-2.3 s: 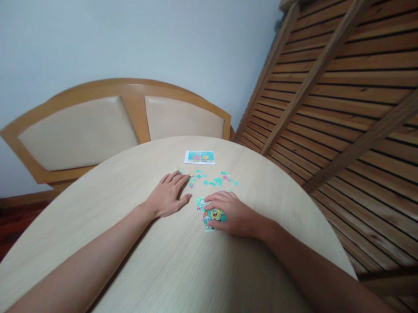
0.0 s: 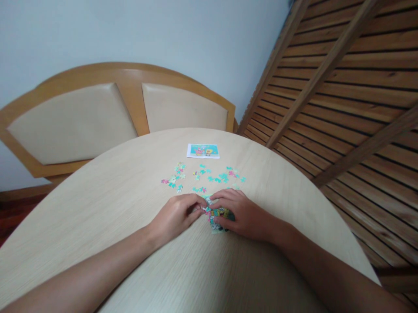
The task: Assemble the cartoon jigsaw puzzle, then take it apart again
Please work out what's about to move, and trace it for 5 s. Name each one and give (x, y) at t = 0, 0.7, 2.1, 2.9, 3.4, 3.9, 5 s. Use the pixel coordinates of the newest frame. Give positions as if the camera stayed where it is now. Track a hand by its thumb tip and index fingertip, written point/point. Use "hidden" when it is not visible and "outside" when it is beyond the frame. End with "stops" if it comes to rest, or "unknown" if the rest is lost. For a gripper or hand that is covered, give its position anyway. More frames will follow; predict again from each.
teal and pink puzzle piece: (202, 190) (202, 190) (198, 198) (200, 203) (199, 200) (199, 203) (199, 207)
left hand: (204, 209)/(207, 209) (208, 216)/(207, 214) (200, 204)/(204, 196) (199, 202)/(204, 199) (199, 202)/(203, 199) (199, 201)/(203, 200) (203, 207)/(204, 201)
right hand: (213, 220)/(208, 211) (214, 219)/(209, 212) (217, 212)/(216, 206) (216, 218)/(212, 211) (214, 221)/(210, 213) (214, 221)/(210, 213) (216, 215)/(214, 208)

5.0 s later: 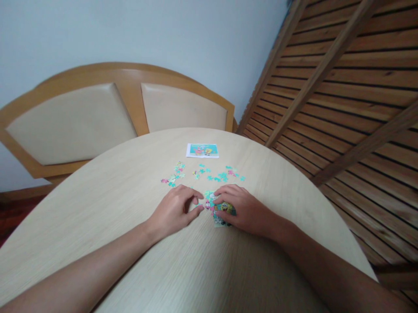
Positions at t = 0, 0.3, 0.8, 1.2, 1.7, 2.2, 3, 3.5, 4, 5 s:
pink puzzle piece: (231, 173) (231, 173) (230, 177) (229, 179) (228, 182) (227, 185) (223, 191) (210, 208) (207, 208) (201, 204)
left hand: (202, 206)/(203, 200) (182, 185)/(183, 181) (184, 188)/(186, 183) (203, 213)/(211, 210) (202, 216)/(211, 213) (203, 217)/(214, 214) (202, 205)/(208, 202) (208, 209)/(211, 209) (204, 209)/(209, 210) (163, 178)/(162, 170)
right hand: (216, 214)/(214, 207) (216, 213)/(214, 207) (230, 185)/(228, 173) (230, 185)/(227, 178) (227, 186)/(225, 181) (231, 184)/(225, 181) (224, 191)/(220, 178) (212, 206)/(209, 190) (221, 203)/(218, 194) (234, 185)/(230, 180)

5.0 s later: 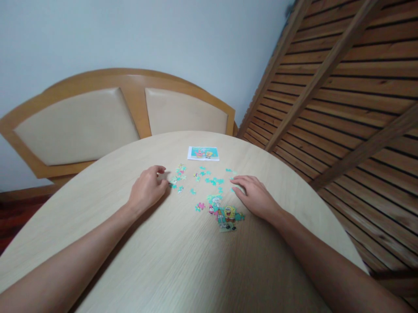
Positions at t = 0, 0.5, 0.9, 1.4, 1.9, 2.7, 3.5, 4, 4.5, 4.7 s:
pink puzzle piece: (165, 182) (165, 183) (164, 185) (192, 192) (209, 214) (210, 219) (211, 220) stops
left hand: (165, 179)/(165, 171) (164, 182)/(167, 177) (161, 183)/(160, 187) (190, 194)/(191, 196) (209, 215)/(211, 214) (210, 223)/(211, 217) (211, 229)/(214, 226) (210, 228)/(215, 225) (201, 211)/(206, 207) (201, 210)/(205, 207)
right hand: (234, 187)/(230, 183) (231, 187)/(228, 183) (219, 223)/(213, 204) (220, 222)/(214, 204) (216, 226)/(211, 206) (216, 225)/(210, 206) (216, 226)/(211, 206) (234, 185)/(231, 181) stops

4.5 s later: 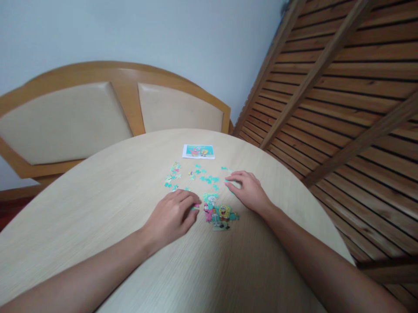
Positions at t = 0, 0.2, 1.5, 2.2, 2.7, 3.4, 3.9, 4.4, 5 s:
teal patterned puzzle piece: (227, 182) (228, 183) (210, 195) (203, 204) (202, 200) (200, 204) (200, 205) (200, 204) (200, 200)
left hand: (196, 210)/(201, 206) (196, 208)/(200, 206) (205, 205)/(206, 205) (201, 200)/(202, 207) (200, 200)/(202, 201) (198, 201)/(201, 203) (199, 204)/(202, 206) (198, 206)/(202, 205) (194, 215)/(202, 198)
right hand: (227, 183)/(225, 181) (228, 184)/(227, 182) (212, 193)/(210, 193) (202, 206)/(208, 212) (208, 203)/(208, 204) (205, 223)/(204, 205) (204, 224)/(204, 205) (205, 219)/(206, 202) (207, 214)/(204, 197)

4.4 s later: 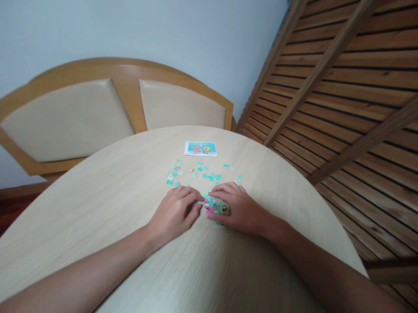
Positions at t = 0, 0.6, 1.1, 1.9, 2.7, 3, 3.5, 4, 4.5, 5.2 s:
pink puzzle piece: (196, 209) (196, 209) (196, 208) (204, 210) stops
pink and teal patterned puzzle piece: (178, 168) (178, 168) (178, 168) (178, 168) (178, 168) (178, 168) (178, 168) (178, 168) (178, 169) (184, 177)
left hand: (200, 204)/(205, 203) (196, 213)/(204, 196) (194, 211)/(203, 198) (203, 213)/(206, 214) (203, 215)/(207, 213) (191, 215)/(196, 204) (194, 210)/(198, 206) (190, 208)/(195, 207) (187, 188)/(184, 176) (185, 187)/(186, 179)
right hand: (208, 217)/(208, 200) (210, 212)/(206, 195) (211, 211)/(207, 195) (210, 209)/(206, 196) stops

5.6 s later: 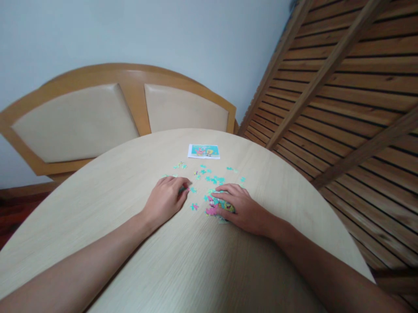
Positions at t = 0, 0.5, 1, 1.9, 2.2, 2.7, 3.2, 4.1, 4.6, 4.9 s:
pink and teal patterned puzzle piece: (189, 185) (195, 190) (193, 192) (197, 197) (198, 197) (199, 200) (201, 201) (207, 205) stops
left hand: (187, 191)/(189, 187) (192, 196)/(195, 192) (192, 198)/(194, 190) (197, 198)/(200, 192) (198, 196)/(199, 189) (202, 203)/(203, 195) (205, 204)/(204, 196) (207, 205)/(207, 202) (203, 205)/(207, 204) (204, 206)/(207, 205)
right hand: (215, 210)/(210, 197) (216, 210)/(211, 197) (216, 210)/(211, 197) (216, 211)/(210, 198) (214, 212)/(209, 199) (211, 219)/(205, 202) (207, 218)/(203, 201) (210, 213)/(206, 205) (233, 194)/(220, 188) (226, 197)/(218, 192)

